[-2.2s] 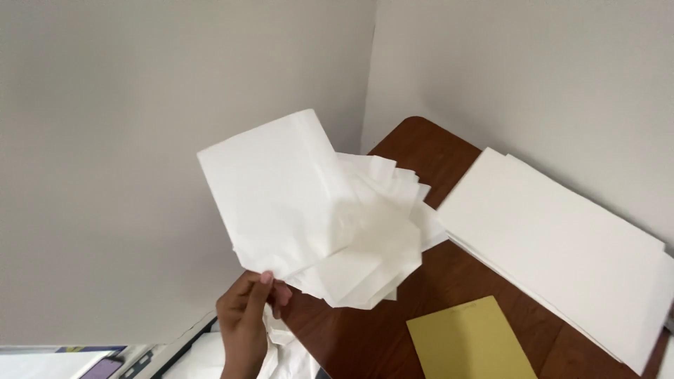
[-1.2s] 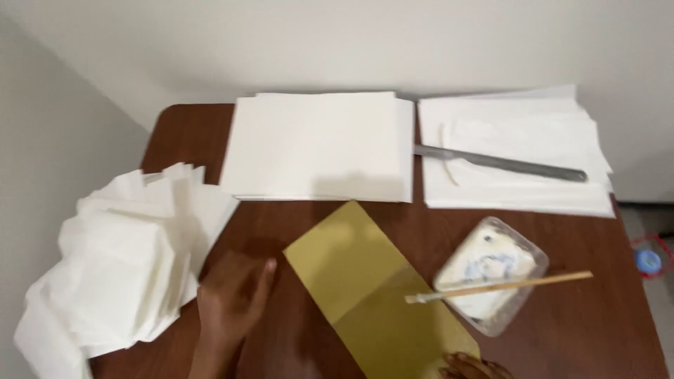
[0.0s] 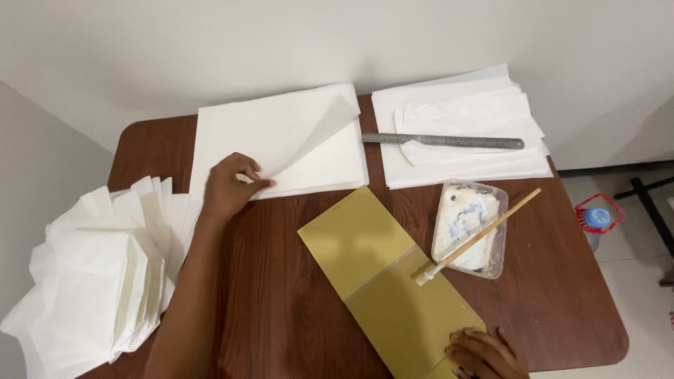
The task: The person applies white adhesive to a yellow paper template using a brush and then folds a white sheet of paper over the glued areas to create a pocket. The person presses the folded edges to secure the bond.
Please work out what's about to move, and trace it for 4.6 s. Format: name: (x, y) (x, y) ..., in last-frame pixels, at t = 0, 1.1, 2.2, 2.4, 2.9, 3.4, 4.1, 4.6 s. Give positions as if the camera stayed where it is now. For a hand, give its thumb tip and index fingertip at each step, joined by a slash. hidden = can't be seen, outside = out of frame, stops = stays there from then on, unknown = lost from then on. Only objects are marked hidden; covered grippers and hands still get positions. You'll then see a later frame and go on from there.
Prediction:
yellow card template: (388, 282) (369, 305) (509, 213) (504, 216) (333, 316) (326, 269) (333, 258) (332, 254)
white paper sheet: (282, 137) (297, 146) (307, 269) (296, 299) (323, 313) (329, 302) stops
left hand: (273, 183)/(255, 184) (271, 196)/(277, 193) (315, 333)/(312, 314) (328, 372)/(317, 335) (299, 351)/(302, 331) (286, 330)/(278, 306) (277, 322)/(272, 288) (278, 321)/(274, 286)
right hand: (461, 360)/(448, 352) outside/(500, 375) outside (616, 370)/(604, 376) outside (353, 363)/(351, 350) (370, 351)/(373, 328) (350, 338)/(347, 338)

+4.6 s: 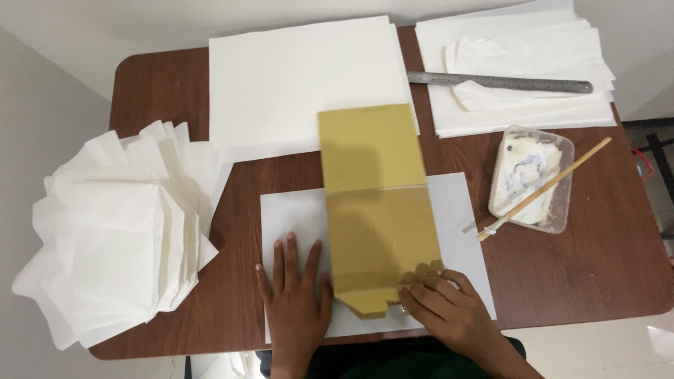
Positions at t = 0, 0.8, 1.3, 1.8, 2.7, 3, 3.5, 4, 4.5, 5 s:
yellow card template: (377, 208) (377, 194) (386, 179) stops
white paper sheet: (374, 257) (374, 257) (374, 257) (374, 257) (374, 257) (374, 257) (375, 258) (381, 256) (406, 253) (408, 255)
left hand: (323, 278)/(318, 242) (324, 277)/(314, 243) (322, 276)/(313, 243) (323, 277)/(312, 243) (322, 276)/(312, 242) (323, 275)/(311, 244) (293, 328)/(250, 314) (329, 328)/(317, 313) (411, 331)/(405, 324) (395, 284)/(397, 232)
right hand: (407, 295)/(404, 294) (408, 300)/(402, 275) (406, 298)/(400, 270) (408, 297)/(400, 269) (408, 298)/(400, 269) (409, 297)/(401, 269) (410, 302)/(401, 270) (413, 296)/(401, 271) (423, 297)/(404, 267) (429, 300)/(409, 262)

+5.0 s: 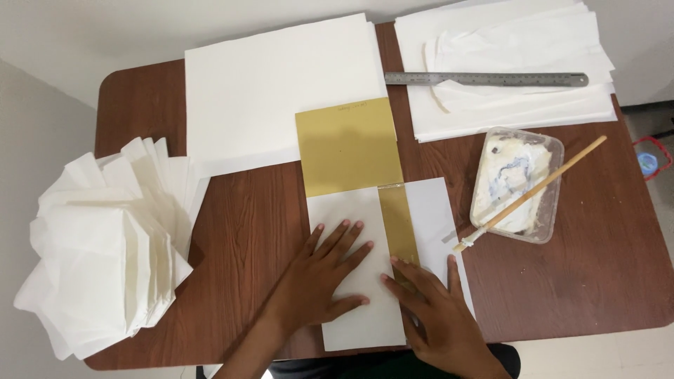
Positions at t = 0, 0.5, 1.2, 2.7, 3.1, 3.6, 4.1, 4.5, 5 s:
white paper sheet: (388, 265) (384, 268) (374, 266) (364, 270) (367, 267) (370, 265) (379, 267) stops
wooden glue brush: (531, 193) (531, 193) (531, 193) (531, 193) (531, 193) (531, 193) (531, 193) (525, 191) outside
left hand: (370, 297)/(372, 243) (366, 290)/(372, 246) (376, 271)/(375, 224) (344, 226)/(372, 215) (344, 222)/(371, 214) (351, 228)/(368, 210) (366, 235)/(369, 221) (371, 235)/(376, 221) (438, 227)/(441, 193)
right hand: (407, 312)/(383, 275) (410, 307)/(405, 274) (412, 319)/(424, 278) (366, 310)/(375, 253) outside/(380, 332) (380, 360)/(376, 309) (518, 273)/(512, 265) (556, 161)/(561, 186) outside

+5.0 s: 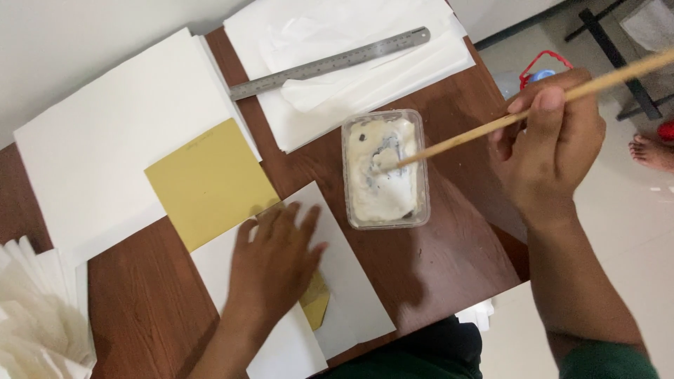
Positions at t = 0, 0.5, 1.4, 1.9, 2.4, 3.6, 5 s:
wooden glue brush: (527, 114) (498, 205) (504, 211) (487, 162) (500, 174) (500, 193) (498, 143)
left hand: (322, 241)/(313, 207) (363, 226)/(344, 198) (359, 226)/(345, 201) (360, 226)/(341, 205) (363, 224)/(345, 201) (358, 222)/(345, 210) (242, 231)/(227, 228)
right hand: (543, 91)/(511, 113) (502, 207)/(479, 202) (513, 219)/(491, 211) (431, 181)/(426, 189) (440, 176)/(433, 182) (456, 191)/(438, 190) (557, 128)/(536, 132)

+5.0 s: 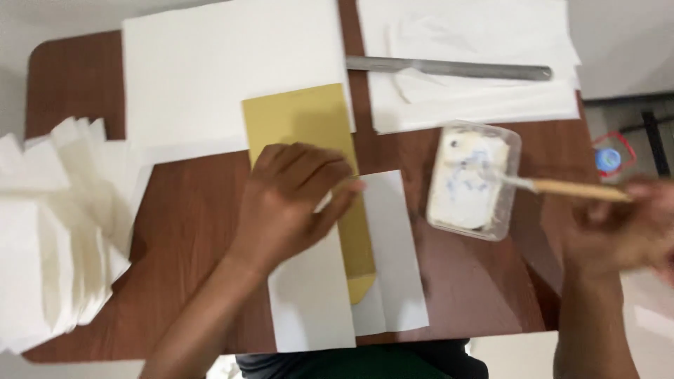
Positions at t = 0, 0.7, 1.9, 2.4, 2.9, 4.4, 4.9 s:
wooden glue brush: (595, 193) (372, 298) (380, 284) (404, 195) (403, 285) (399, 186) (399, 299)
left hand: (362, 184)/(349, 176) (329, 283)/(319, 202) (329, 288)/(319, 200) stops
right hand: (660, 198)/(634, 196) (347, 294)/(359, 283) (354, 282)/(360, 268) (374, 215)/(369, 230) (367, 271)/(374, 261) (375, 202)/(366, 221) (351, 270)/(353, 264)

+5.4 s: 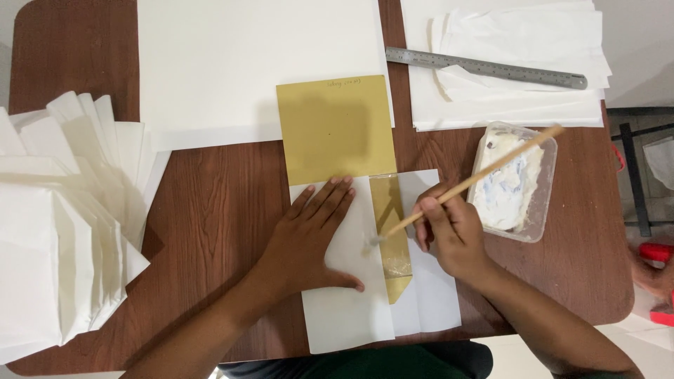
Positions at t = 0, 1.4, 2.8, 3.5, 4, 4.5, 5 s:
wooden glue brush: (463, 186) (457, 262) (481, 279) (463, 250) (480, 306) (659, 188) (615, 198)
left hand: (366, 292)/(353, 193) (366, 293)/(353, 193) (365, 291)/(353, 189) (365, 293)/(354, 194) (365, 293)/(355, 193) (372, 262)/(360, 189) (497, 234)/(486, 172)
right hand: (430, 201)/(414, 218) (411, 246)/(401, 239) (426, 276)/(426, 279) (406, 228)/(401, 223) (423, 289)/(407, 280) (623, 199)/(563, 209) (559, 182)/(543, 192)

